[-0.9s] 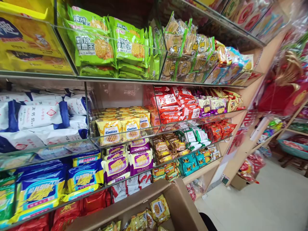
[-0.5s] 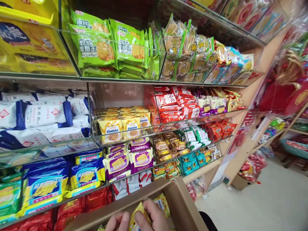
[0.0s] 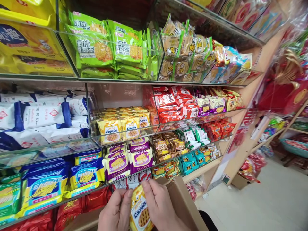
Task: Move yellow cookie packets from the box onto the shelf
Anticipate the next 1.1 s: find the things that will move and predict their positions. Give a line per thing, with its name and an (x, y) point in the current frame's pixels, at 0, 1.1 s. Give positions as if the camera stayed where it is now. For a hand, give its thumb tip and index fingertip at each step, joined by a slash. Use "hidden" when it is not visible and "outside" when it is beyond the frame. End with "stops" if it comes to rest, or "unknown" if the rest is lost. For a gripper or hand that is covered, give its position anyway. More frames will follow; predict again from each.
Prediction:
yellow cookie packet: (140, 210) (145, 193)
right hand: (145, 184)/(148, 198) (151, 184)/(149, 183)

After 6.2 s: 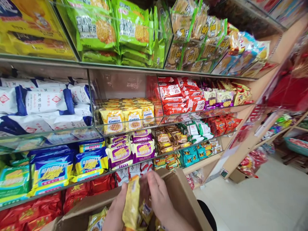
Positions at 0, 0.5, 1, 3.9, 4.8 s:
yellow cookie packet: (132, 202) (129, 203) (138, 170) hidden hidden
yellow cookie packet: hidden hidden hidden (146, 223) (137, 209)
left hand: (135, 192)/(137, 195) (127, 191)/(137, 211) (139, 177)/(137, 158) (132, 225)/(135, 212) (128, 194)/(131, 200)
right hand: (148, 175)/(140, 180) (137, 187)/(141, 187) (149, 175)/(139, 156) (155, 225)/(153, 223) (147, 191)/(145, 201)

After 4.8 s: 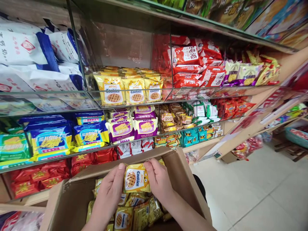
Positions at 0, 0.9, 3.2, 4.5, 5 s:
yellow cookie packet: (136, 178) (157, 133) hidden hidden hidden
left hand: (127, 165)/(131, 171) (115, 148)/(121, 141) (162, 76)/(148, 76) (121, 168)/(125, 169) unknown
right hand: (147, 164)/(145, 172) (164, 137)/(159, 129) (143, 185)/(143, 179) (141, 157)/(140, 167) (148, 158)/(144, 168)

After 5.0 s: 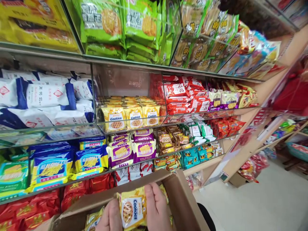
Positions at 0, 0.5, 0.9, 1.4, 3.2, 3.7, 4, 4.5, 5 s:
yellow cookie packet: (133, 209) (154, 148) (151, 108) (149, 109) (153, 112) stops
right hand: (149, 185)/(144, 197) (160, 152)/(155, 147) (151, 105)/(148, 102) (150, 100)/(149, 104) unknown

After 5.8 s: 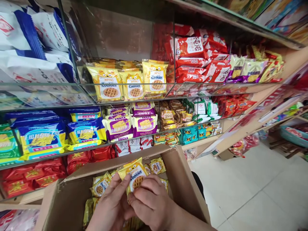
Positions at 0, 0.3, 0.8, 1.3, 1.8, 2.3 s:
yellow cookie packet: (135, 178) (135, 185) (121, 53) (128, 78) (129, 81) (129, 81)
left hand: (133, 177)/(128, 175) (133, 183)/(130, 164) (118, 43)/(116, 22) (124, 71)/(123, 67) (119, 44)/(117, 37) (113, 217)/(126, 196)
right hand: (132, 211)/(129, 204) (142, 178)/(142, 161) (128, 41)/(131, 35) (143, 73)/(141, 63) (148, 65)/(144, 68) (135, 206)/(130, 186)

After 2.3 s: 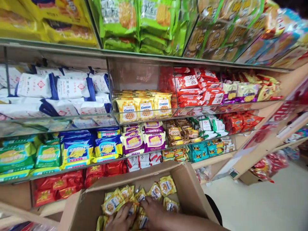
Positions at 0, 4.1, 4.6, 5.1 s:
yellow cookie packet: hidden (153, 208) (153, 208) (141, 207)

